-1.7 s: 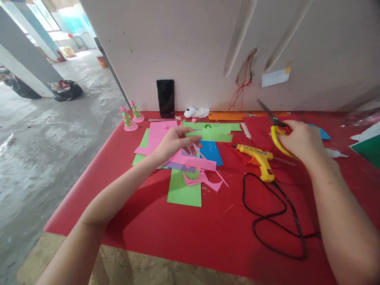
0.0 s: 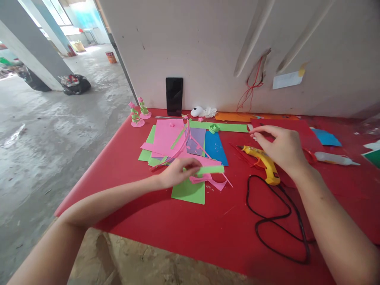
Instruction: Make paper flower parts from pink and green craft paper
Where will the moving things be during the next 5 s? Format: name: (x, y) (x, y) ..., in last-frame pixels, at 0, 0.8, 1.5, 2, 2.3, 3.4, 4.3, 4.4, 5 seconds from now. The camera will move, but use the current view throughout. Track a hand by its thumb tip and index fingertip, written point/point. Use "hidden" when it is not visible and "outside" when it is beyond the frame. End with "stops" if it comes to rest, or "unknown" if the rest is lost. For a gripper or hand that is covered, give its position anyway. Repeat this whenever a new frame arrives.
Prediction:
short green paper strip: (209, 169) (199, 174) (195, 169) (195, 159) (199, 172) (198, 174) (198, 173) (198, 172) (199, 175)
left hand: (202, 168)/(200, 167) (188, 175)/(191, 177) (191, 170)/(188, 172) (192, 162)/(196, 160) (197, 173)/(200, 173) (199, 174)/(200, 178) (196, 174)/(194, 177) (195, 174)/(193, 177) (198, 177)/(196, 180)
right hand: (248, 133)/(249, 129) (199, 119)/(201, 115) (212, 108)/(213, 103) (265, 131)/(262, 124) (259, 141)/(256, 136) (261, 141)/(257, 143) (229, 123)/(232, 118) (226, 133)/(229, 130) (234, 208)/(231, 214)

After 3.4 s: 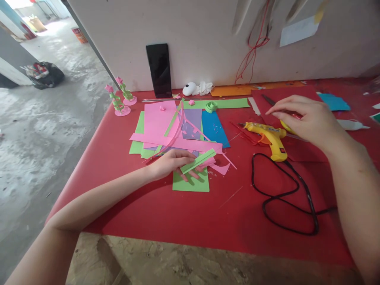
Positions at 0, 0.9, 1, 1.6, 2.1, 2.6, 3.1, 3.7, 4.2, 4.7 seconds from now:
short green paper strip: (198, 162) (197, 160) (197, 159) (199, 163) (200, 171) (195, 175) (199, 170) (200, 170) (200, 170) (220, 163)
thin wire stem: hidden hidden hidden (226, 203) (208, 171) (194, 174) (199, 169) (201, 168) (201, 169) (221, 159)
left hand: (199, 162)/(200, 166) (195, 162)/(193, 166) (195, 162)/(193, 165) (198, 165)/(196, 168) (201, 172)/(202, 175) (198, 172)/(204, 177) (198, 174)/(203, 174) (198, 173)/(206, 173) (197, 171)/(207, 172) (204, 162)/(214, 167)
right hand: (272, 112)/(266, 116) (228, 96)/(231, 90) (226, 109)/(229, 105) (243, 194)/(238, 200) (223, 172)/(220, 173) (209, 169)/(207, 170) (219, 157)/(214, 159) (209, 161)/(211, 168) (210, 161)/(213, 168) (240, 156)/(242, 168)

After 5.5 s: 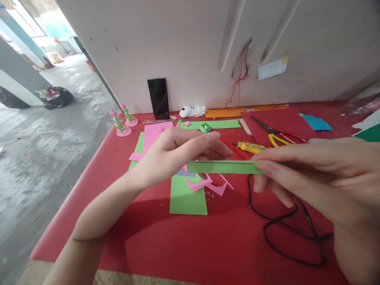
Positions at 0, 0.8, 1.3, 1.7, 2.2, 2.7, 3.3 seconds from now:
short green paper strip: (226, 167) (208, 174) (209, 179) (223, 163) (230, 161) (231, 166) (231, 162)
left hand: (223, 139)/(235, 161) (223, 172)/(224, 172) (226, 174)/(224, 175) (226, 162)/(236, 160) (227, 156)/(234, 151) (222, 156)/(234, 156) (223, 156)/(232, 156)
right hand: (254, 159)/(255, 180) (232, 167)/(231, 175) (237, 166)/(238, 175) unknown

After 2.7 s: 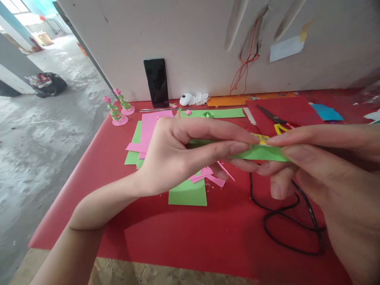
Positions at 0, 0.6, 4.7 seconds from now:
left hand: (237, 139)/(252, 140) (239, 139)/(251, 139) (230, 150)/(257, 139)
right hand: (272, 135)/(268, 131) (260, 138)/(259, 130) unknown

